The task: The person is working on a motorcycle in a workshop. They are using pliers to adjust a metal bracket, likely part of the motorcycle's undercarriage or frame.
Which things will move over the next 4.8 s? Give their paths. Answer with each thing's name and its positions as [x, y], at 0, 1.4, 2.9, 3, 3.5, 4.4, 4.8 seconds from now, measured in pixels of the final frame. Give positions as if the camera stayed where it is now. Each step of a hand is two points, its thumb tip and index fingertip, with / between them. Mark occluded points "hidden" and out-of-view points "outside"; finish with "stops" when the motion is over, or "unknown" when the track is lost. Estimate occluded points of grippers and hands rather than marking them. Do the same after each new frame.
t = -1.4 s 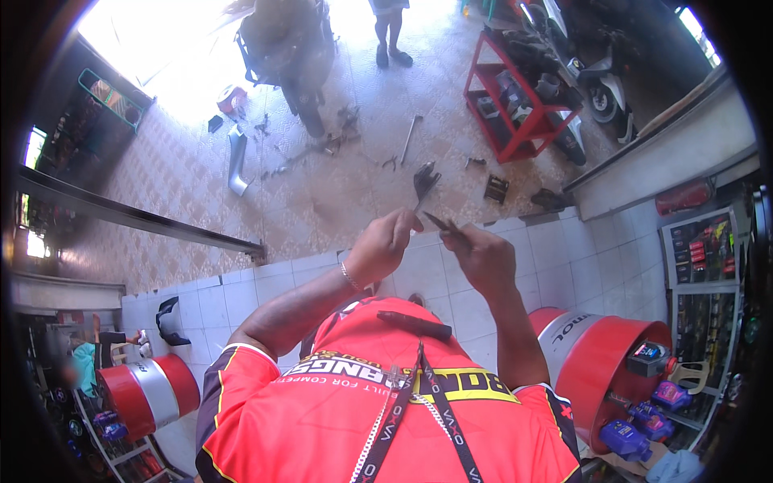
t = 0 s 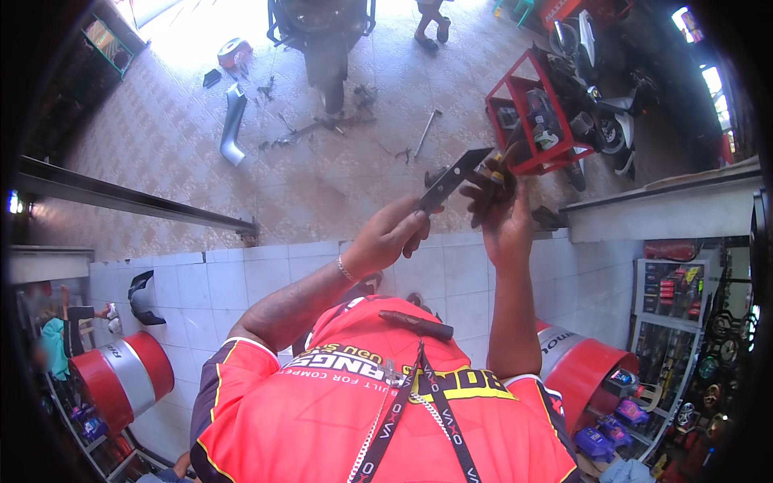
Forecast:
black forked metal bracket: [449, 182] [372, 154] [302, 111] [303, 116] [296, 138] [291, 131] [292, 132]
long-nose pliers with yellow and black handles: [495, 176] [492, 249] [346, 105] [341, 115] [329, 155] stops
left hand: [420, 212]/[437, 210] [372, 166]/[377, 171] [301, 114]/[305, 119] [302, 119]/[305, 125] [295, 141]/[299, 144] [292, 134]/[294, 136] [293, 136]/[294, 137]
right hand: [516, 179]/[494, 165] [488, 257]/[499, 263] [346, 115]/[353, 120] [340, 125]/[347, 129] [331, 165]/[335, 165] [299, 119]/[296, 121] [296, 126]/[295, 125]

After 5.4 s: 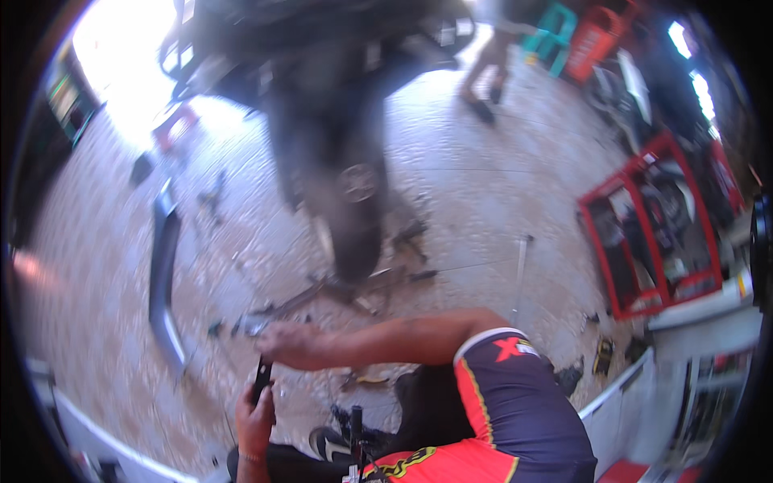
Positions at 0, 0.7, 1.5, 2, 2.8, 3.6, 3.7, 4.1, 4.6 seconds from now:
black forked metal bracket: [262, 377] [266, 360] [272, 354] [275, 360] [283, 362] [275, 364] [274, 366] [280, 365] [270, 362]
long-nose pliers with yellow and black handles: [360, 379] [360, 379] [360, 379] [360, 379] [349, 373] [298, 370] [280, 378] [287, 394] [288, 396]
left hand: [268, 390]/[274, 385] [271, 374]/[276, 368] [275, 381]/[279, 375] [279, 382]/[283, 381] [289, 391]/[292, 391] [285, 391]/[288, 383] [285, 393]/[286, 383] [290, 398]/[285, 379] [283, 399]/[274, 377]
right hand: [274, 357]/[274, 353] [274, 340]/[267, 330] [285, 296]/[283, 287] [332, 348]/[329, 338] [348, 378]/[350, 373] [312, 356]/[308, 339] [302, 371]/[297, 353] [302, 393]/[294, 379] [284, 396]/[296, 388]

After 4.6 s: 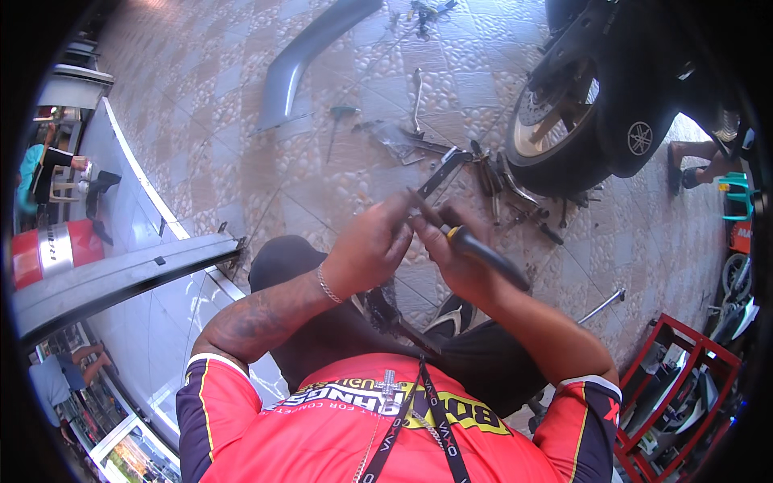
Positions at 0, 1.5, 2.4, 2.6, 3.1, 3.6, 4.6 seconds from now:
black forked metal bracket: [432, 184] [433, 170] [449, 164] [446, 157] stops
long-nose pliers with yellow and black handles: [457, 237] [534, 222] [534, 204] [528, 205] [509, 221] [512, 178] [508, 185]
left hand: [408, 229]/[420, 200] [409, 223]/[418, 192] [422, 221]/[431, 177] [426, 225]/[435, 172] [428, 260]/[442, 190] [426, 235]/[430, 166] [421, 235]/[426, 170]
right hand: [420, 228]/[435, 230] [447, 204]/[424, 212] [459, 240]/[457, 208] [460, 247]/[466, 213] [466, 278]/[436, 255] [461, 192]/[448, 248] [444, 222]/[450, 235]

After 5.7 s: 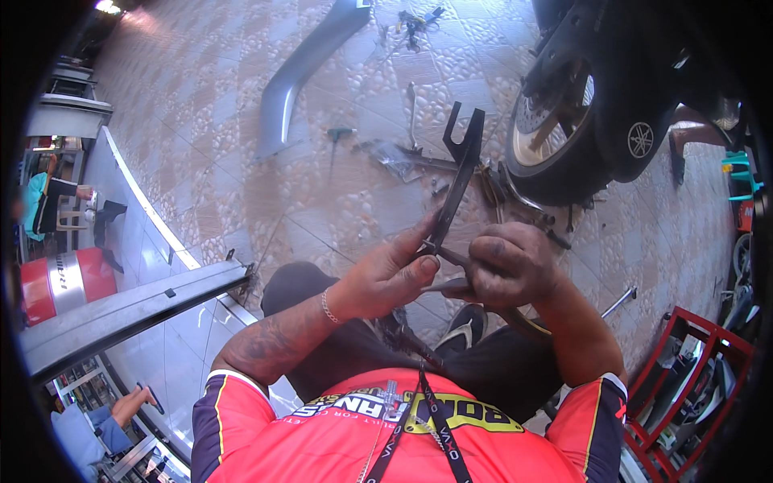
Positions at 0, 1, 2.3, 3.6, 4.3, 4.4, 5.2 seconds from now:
black forked metal bracket: [458, 184] [409, 156] [380, 154] [397, 165] [393, 185] [388, 182] [425, 201]
long-nose pliers with yellow and black handles: [483, 284] [426, 267] [415, 312] [359, 298] [425, 335] [429, 330] [373, 304]
left hand: [434, 260]/[440, 205] [397, 240]/[408, 179] [375, 264]/[387, 187] [388, 261]/[386, 186] [388, 287]/[401, 211] [384, 292]/[400, 213] [389, 281]/[396, 208]
right hand: [460, 279]/[483, 272] [462, 207]/[427, 256] [416, 248]/[421, 244] [434, 200]/[423, 215] [425, 303]/[429, 292] [420, 304]/[427, 287] [422, 229]/[396, 261]

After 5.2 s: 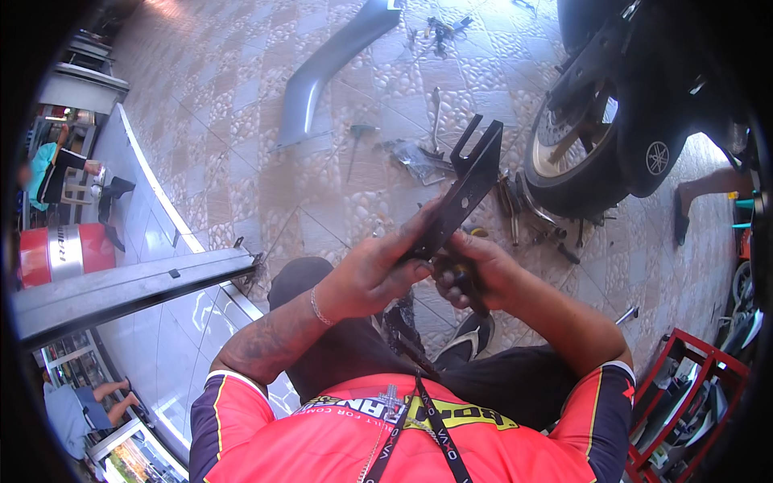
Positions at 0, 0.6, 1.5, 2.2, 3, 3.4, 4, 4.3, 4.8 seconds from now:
black forked metal bracket: [461, 196] [463, 203] [408, 133] [418, 147] [418, 152] [407, 168] [406, 169] [408, 157] [416, 160]
long-nose pliers with yellow and black handles: [460, 266] [496, 259] [467, 247] [478, 273] [481, 280] stops
small silver bolt: hidden hidden hidden hidden hidden [412, 264] [410, 246] [406, 219] [410, 234]
left hand: [418, 273]/[433, 200] [428, 291]/[432, 198] [400, 252]/[398, 168] [398, 219]/[413, 174] [393, 203]/[422, 178] [383, 221]/[413, 190] [374, 224]/[411, 190] [379, 212]/[412, 182] [389, 227]/[421, 191]
right hand: [453, 225]/[423, 255] [463, 269]/[457, 267] [467, 213]/[436, 250] [470, 289]/[486, 286] [443, 229]/[444, 220] [413, 281]/[403, 272] [415, 213]/[416, 206] [420, 242]/[419, 214] [418, 245]/[420, 222]

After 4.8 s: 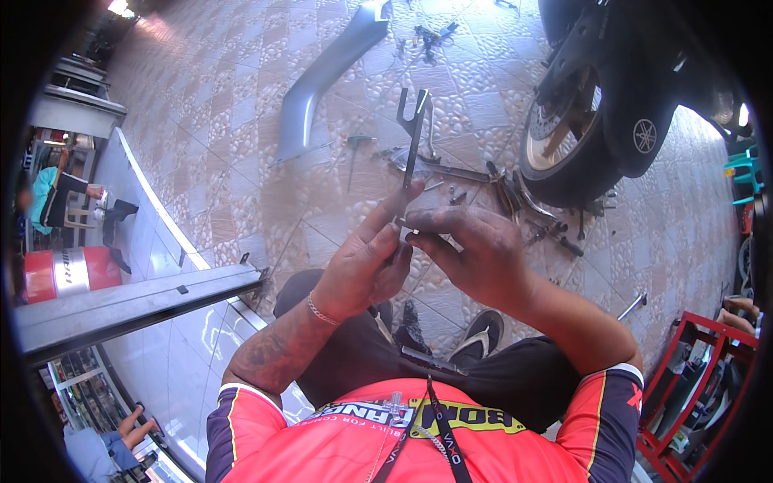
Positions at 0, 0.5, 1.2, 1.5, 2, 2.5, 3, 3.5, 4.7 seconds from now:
black forked metal bracket: [412, 159] [429, 160] [416, 183] [417, 195] [451, 137] [380, 203] [401, 212] [394, 217] [393, 203]
left hand: [391, 223]/[419, 189] [403, 234]/[421, 194] [394, 234]/[412, 203] [383, 221]/[402, 196] [415, 231]/[419, 181] [379, 206]/[389, 182] [421, 234]/[420, 213] [411, 232]/[407, 222] [417, 223]/[407, 205]
right hand: [419, 239]/[420, 217] [421, 247]/[423, 224] [443, 262]/[440, 238] [456, 201]/[439, 173] [478, 154]/[488, 148] [397, 212]/[398, 203] [465, 217]/[453, 206] [438, 223]/[430, 218] [420, 202]/[416, 200]

